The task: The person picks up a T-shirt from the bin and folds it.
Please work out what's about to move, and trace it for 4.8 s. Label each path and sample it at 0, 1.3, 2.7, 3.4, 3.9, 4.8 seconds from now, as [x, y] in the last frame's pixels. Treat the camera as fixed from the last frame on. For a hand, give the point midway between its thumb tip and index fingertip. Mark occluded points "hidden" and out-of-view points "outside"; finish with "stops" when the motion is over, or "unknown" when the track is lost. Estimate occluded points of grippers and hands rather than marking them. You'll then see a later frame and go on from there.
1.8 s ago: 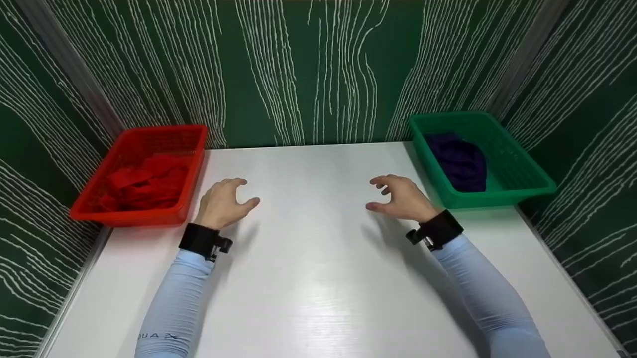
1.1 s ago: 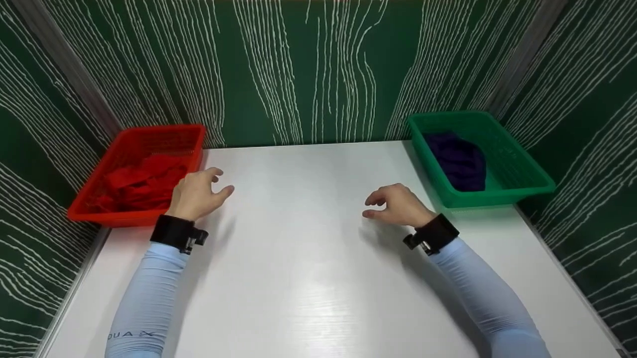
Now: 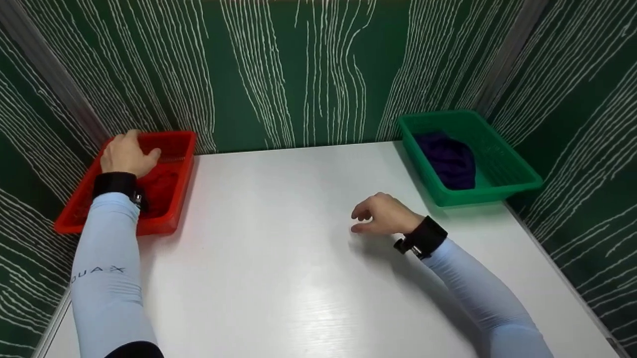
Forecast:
red T-shirt: [155, 189] [151, 168] [162, 144] [213, 111] [268, 130] [311, 196]
left hand: [162, 140] [166, 200] [155, 158] [207, 123] [267, 139] [317, 192]
right hand: [365, 223] [355, 233] [352, 220] [350, 213] [346, 206] [341, 202]

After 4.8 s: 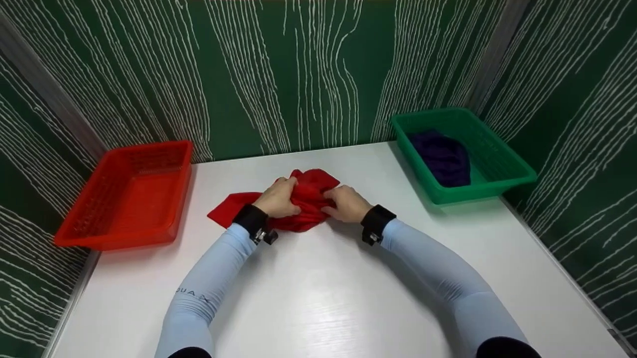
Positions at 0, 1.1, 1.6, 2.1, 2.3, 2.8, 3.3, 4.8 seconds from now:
red T-shirt: [305, 200] [305, 197] [306, 202] [296, 194] [293, 193] [295, 193] [303, 185] [306, 199]
left hand: [313, 196] [235, 194] [275, 207] [248, 183] [245, 176] [254, 159] [270, 180] [273, 220]
right hand: [337, 204] [413, 183] [371, 202] [391, 154] [387, 157] [386, 167] [357, 193] [348, 215]

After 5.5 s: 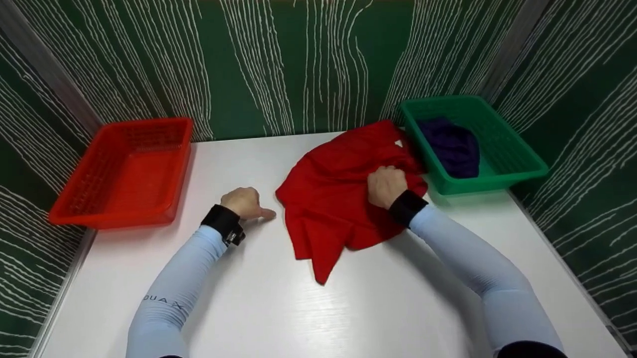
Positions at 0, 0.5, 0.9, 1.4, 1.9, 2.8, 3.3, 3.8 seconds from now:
red T-shirt: [342, 189] [347, 178] [333, 190] [327, 202] [329, 201] [328, 202] [334, 199] [334, 201]
left hand: [278, 213] [322, 188] [280, 178] [283, 206] [310, 182] [312, 182] [268, 199] unknown
right hand: [388, 189] [342, 208] [367, 204] [374, 192] [356, 201] [348, 213] [383, 200] [390, 191]

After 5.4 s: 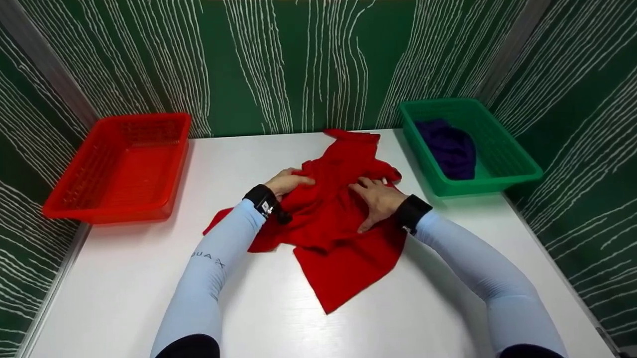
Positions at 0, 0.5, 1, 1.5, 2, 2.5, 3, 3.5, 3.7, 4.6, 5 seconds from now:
red T-shirt: [328, 211] [318, 202] [320, 204] [320, 201] [317, 202] [316, 207] [314, 202] [305, 188] [304, 205] [308, 192] [307, 190]
left hand: [325, 174] [230, 149] [279, 234] [264, 252] [233, 249] [221, 259] [211, 228] [199, 217] [200, 260] [212, 190] [218, 194]
right hand: [366, 206] [391, 180] [399, 218] [392, 260] [431, 251] [404, 273] [408, 251] [397, 236] [409, 244] [394, 189] [395, 163]

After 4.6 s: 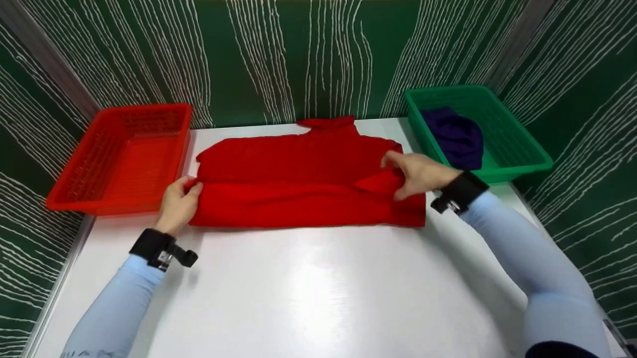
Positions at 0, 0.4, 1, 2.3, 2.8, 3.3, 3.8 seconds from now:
left hand: [214, 182] [221, 186] [213, 189] [211, 207] [208, 210] [238, 217] [277, 210]
right hand: [399, 180] [400, 154] [382, 160] [436, 219] [434, 221] [429, 214] [381, 203]

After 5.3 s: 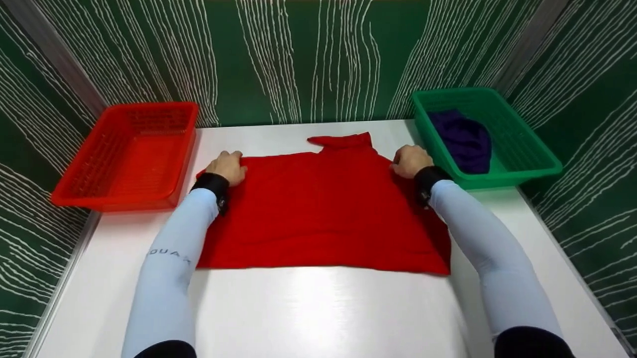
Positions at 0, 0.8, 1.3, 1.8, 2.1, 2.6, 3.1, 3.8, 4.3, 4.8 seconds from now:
red T-shirt: [320, 211] [319, 211] [316, 210] [316, 208] [319, 208] [324, 217] [326, 220] stops
left hand: [255, 161] [260, 160] [264, 163] [263, 156] [266, 153] [258, 178] [233, 194] [221, 210] [218, 215] [224, 226]
right hand: [407, 162] [368, 149] [363, 147] [372, 136] [376, 131] [393, 168] [406, 212] [386, 238] [396, 243] [403, 233]

